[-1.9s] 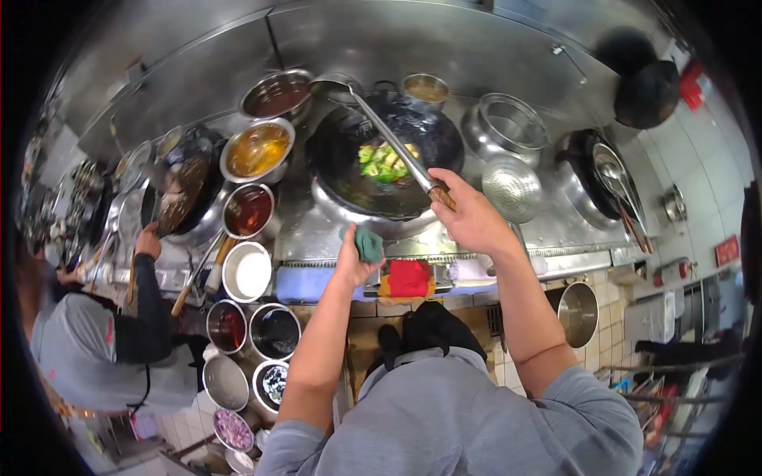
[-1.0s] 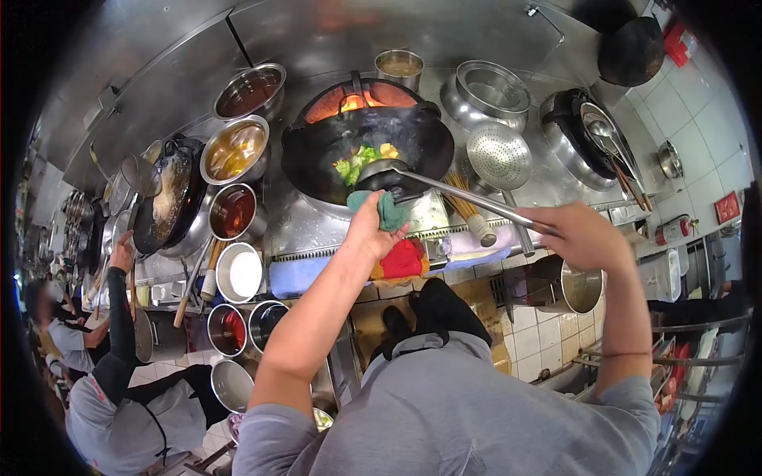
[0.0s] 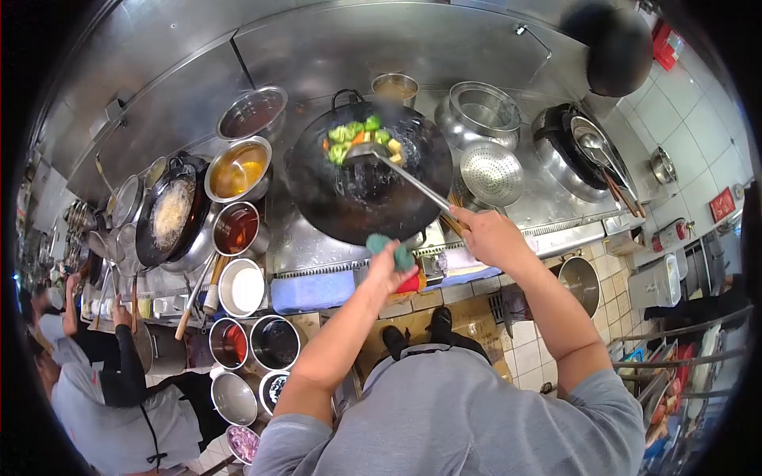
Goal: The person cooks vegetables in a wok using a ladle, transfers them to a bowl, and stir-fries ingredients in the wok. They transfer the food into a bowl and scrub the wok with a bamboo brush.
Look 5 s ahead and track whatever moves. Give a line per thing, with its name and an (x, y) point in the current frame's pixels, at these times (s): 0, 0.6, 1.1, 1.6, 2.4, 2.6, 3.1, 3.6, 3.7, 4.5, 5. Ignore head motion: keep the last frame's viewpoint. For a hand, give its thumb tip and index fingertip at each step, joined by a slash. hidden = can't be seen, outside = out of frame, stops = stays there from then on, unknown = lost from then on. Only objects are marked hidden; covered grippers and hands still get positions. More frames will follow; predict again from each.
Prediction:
black wok: (369, 173) (368, 170) (359, 158) (368, 163) (371, 169) (375, 170) (370, 166) (373, 176) (372, 178) (390, 188) (371, 168)
long metal ladle with wooden handle: (407, 178) (439, 213) (423, 204) (464, 237) (459, 230) (445, 218) (434, 210) (413, 175) (414, 176) (442, 204) (449, 217)
green cloth: (392, 251) (382, 231) (371, 221) (379, 241) (382, 240) (383, 237) (384, 239) (389, 265) (391, 266) (400, 261) (389, 254)
broccoli and mixed vegetable pieces: (362, 140) (366, 183) (355, 157) (367, 157) (366, 175) (369, 185) (364, 167) (358, 123) (356, 124) (388, 195) (375, 172)
left hand: (397, 242)/(401, 245) (390, 222)/(395, 226) (380, 210)/(382, 212) (385, 225)/(383, 229) (388, 226)/(391, 228) (390, 225)/(394, 230) (393, 230)/(396, 235) (397, 253)/(399, 255) (400, 258)/(401, 259) (406, 242)/(407, 244) (399, 248)/(395, 247)
right hand: (472, 233)/(459, 211) (523, 256)/(506, 235) (496, 264)/(490, 243) (540, 298)/(529, 270) (536, 279)/(521, 254) (524, 265)/(509, 244) (510, 263)/(500, 239) (474, 233)/(465, 213) (477, 236)/(467, 215) (479, 208)/(467, 219) (506, 240)/(489, 242)

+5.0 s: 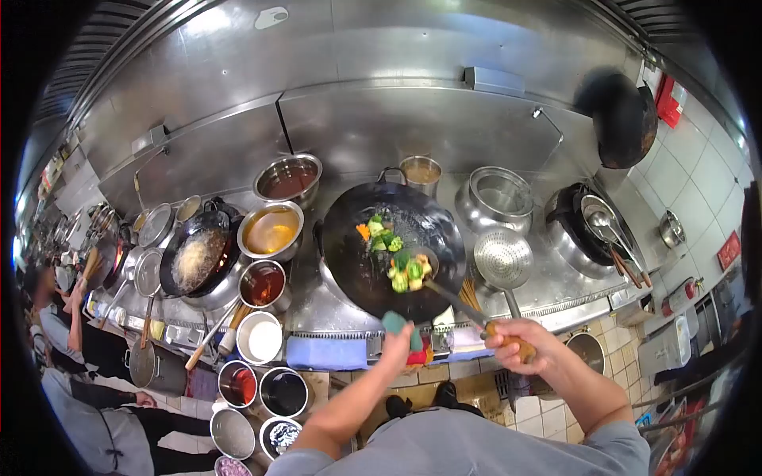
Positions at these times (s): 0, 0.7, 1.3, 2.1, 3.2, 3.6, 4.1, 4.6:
black wok: (393, 252) (389, 259) (398, 273) (540, 420) (573, 449) (546, 449) (529, 452) (517, 446)
long metal ladle with wooden handle: (455, 301) (437, 306) (461, 361) outside outside outside outside outside
green cloth: (401, 328) (400, 338) (393, 354) (502, 468) (548, 450) (527, 448) (514, 442) (505, 437)
broccoli and mixed vegetable pieces: (396, 256) (403, 259) (418, 298) (601, 460) outside stops
left hand: (411, 324)/(408, 322) (409, 334)/(407, 333) (401, 351)/(399, 351) (508, 466)/(503, 472) (551, 457)/(547, 455) (529, 455)/(527, 452) (516, 449)/(513, 448) (507, 446)/(504, 443)
right hand: (501, 322)/(487, 324) (463, 353)/(460, 349) (476, 413)/(469, 404) outside outside outside outside outside

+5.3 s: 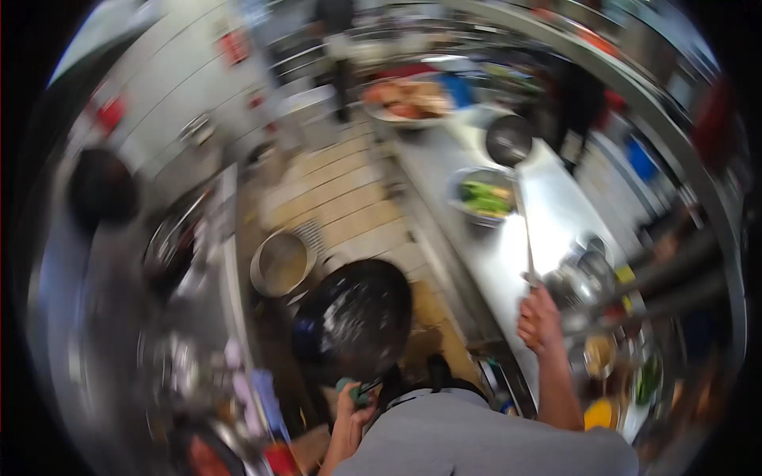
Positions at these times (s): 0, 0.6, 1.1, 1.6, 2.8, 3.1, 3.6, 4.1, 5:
black wok: (354, 321) (206, 439) (218, 472) (209, 470) stops
long metal ladle with wooden handle: (524, 214) (244, 324) (177, 401) (145, 417) (139, 425) (139, 427) (138, 430) (137, 433) (201, 465)
green cloth: (352, 390) (272, 462) outside (300, 475) (400, 422) (406, 429) (408, 464) (400, 456) (271, 460)
left hand: (356, 382)/(361, 385) (259, 475)/(261, 475) outside outside (377, 434)/(388, 434) (388, 442)/(402, 437) outside/(396, 473) (382, 466)/(386, 467) (234, 470)/(226, 475)
right hand: (530, 295)/(527, 279) (291, 327)/(298, 335) (211, 396)/(202, 384) (167, 393)/(156, 392) (157, 420)/(163, 419) (275, 398)/(274, 403) (135, 368)/(131, 366) (126, 417)/(139, 426) (217, 453)/(219, 459)

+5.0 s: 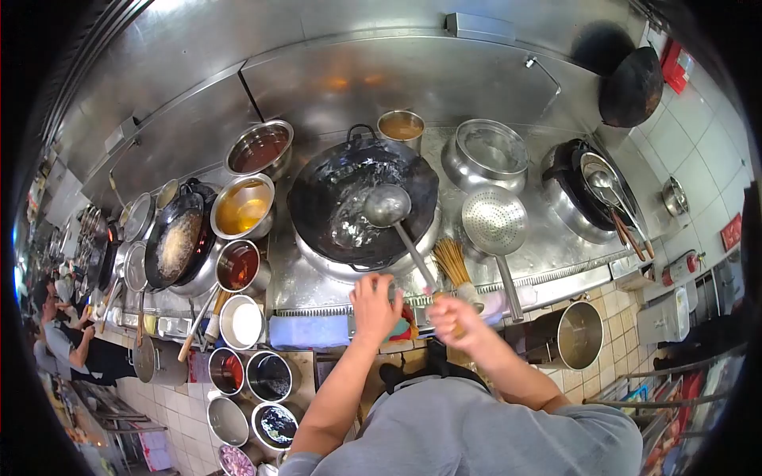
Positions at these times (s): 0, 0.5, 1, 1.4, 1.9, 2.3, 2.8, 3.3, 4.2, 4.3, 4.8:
black wok: (363, 202) (365, 202) (366, 202) (364, 203) (365, 203) (365, 203) (372, 206) (383, 200) (370, 202) (365, 201) (355, 202)
long metal ladle with wooden handle: (414, 252) (450, 178) (519, 159) (514, 181) (462, 206) (513, 160) (507, 168) (494, 241) (508, 273) stops
bamboo wok brush: (456, 271) (456, 271) (456, 271) (456, 271) (456, 271) (456, 271) (456, 271) (456, 271) (456, 271) (457, 271) (419, 218)
left hand: (401, 294)/(391, 277) (383, 270)/(381, 268) (382, 268)/(380, 267) (382, 268)/(383, 262) (381, 280)/(380, 262) (382, 283)/(381, 260) (386, 265)/(376, 270) stops
right hand: (442, 297)/(430, 295) (473, 223)/(471, 218) (534, 160)/(538, 163) (551, 191)/(543, 192) (502, 250)/(487, 243) (511, 183)/(511, 183) (523, 177)/(525, 186) (493, 305)/(489, 305) (467, 307)/(474, 293) (456, 302)/(468, 280) (450, 251)/(443, 225)

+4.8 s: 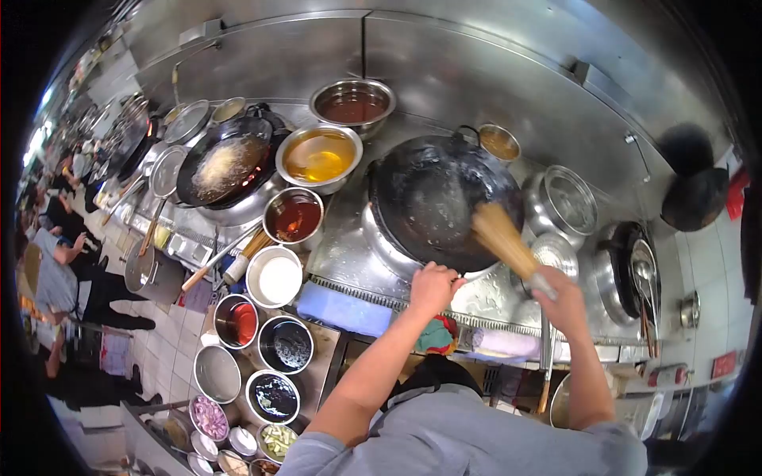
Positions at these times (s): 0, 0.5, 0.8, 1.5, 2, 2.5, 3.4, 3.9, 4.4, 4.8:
bamboo wok brush: (512, 248) (425, 219) (418, 195) (474, 176) (455, 167) (421, 179) (456, 168) (416, 175) (436, 195) (452, 172)
left hand: (463, 282)/(454, 279) (461, 282)/(453, 279) (462, 281)/(453, 278) (462, 279)/(451, 277) (463, 280)/(451, 277) (454, 282)/(443, 277) (439, 273)/(425, 272) stops
right hand: (539, 294)/(542, 268) (445, 231)/(442, 218) (433, 218)/(436, 206) (490, 188)/(492, 188) (470, 186)/(473, 185) (435, 199)/(437, 196) (469, 187)/(473, 187) (428, 200)/(432, 191) (453, 210)/(453, 207) (463, 188)/(464, 187)

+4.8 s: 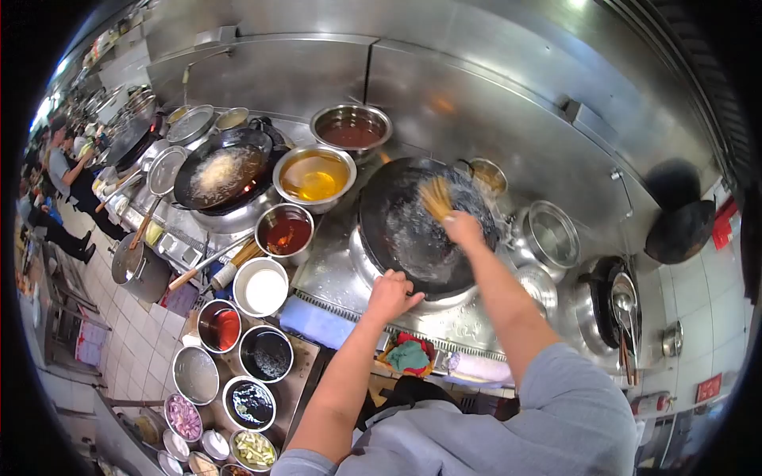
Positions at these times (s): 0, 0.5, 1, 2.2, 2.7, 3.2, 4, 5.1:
black wok: (427, 227) (430, 228) (437, 233) (411, 252) (431, 296) (446, 236) (444, 230) (446, 289)
bamboo wok brush: (439, 202) (461, 200) (500, 249) (530, 304) (562, 287) (640, 150) (493, 199) (590, 300)
left hand: (420, 294)/(406, 293) (417, 286)/(408, 291) (423, 296)/(412, 293) (419, 305)/(391, 307) (429, 368)/(397, 376) (454, 311)/(440, 310) (442, 305)/(439, 298) (458, 359)/(436, 358)
right hand: (448, 218)/(450, 217) (471, 219)/(475, 219) (511, 263)/(511, 252) (541, 322)/(540, 316) (560, 323)/(554, 313) (642, 212)/(661, 185) (507, 224)/(512, 219) (582, 326)/(590, 317)

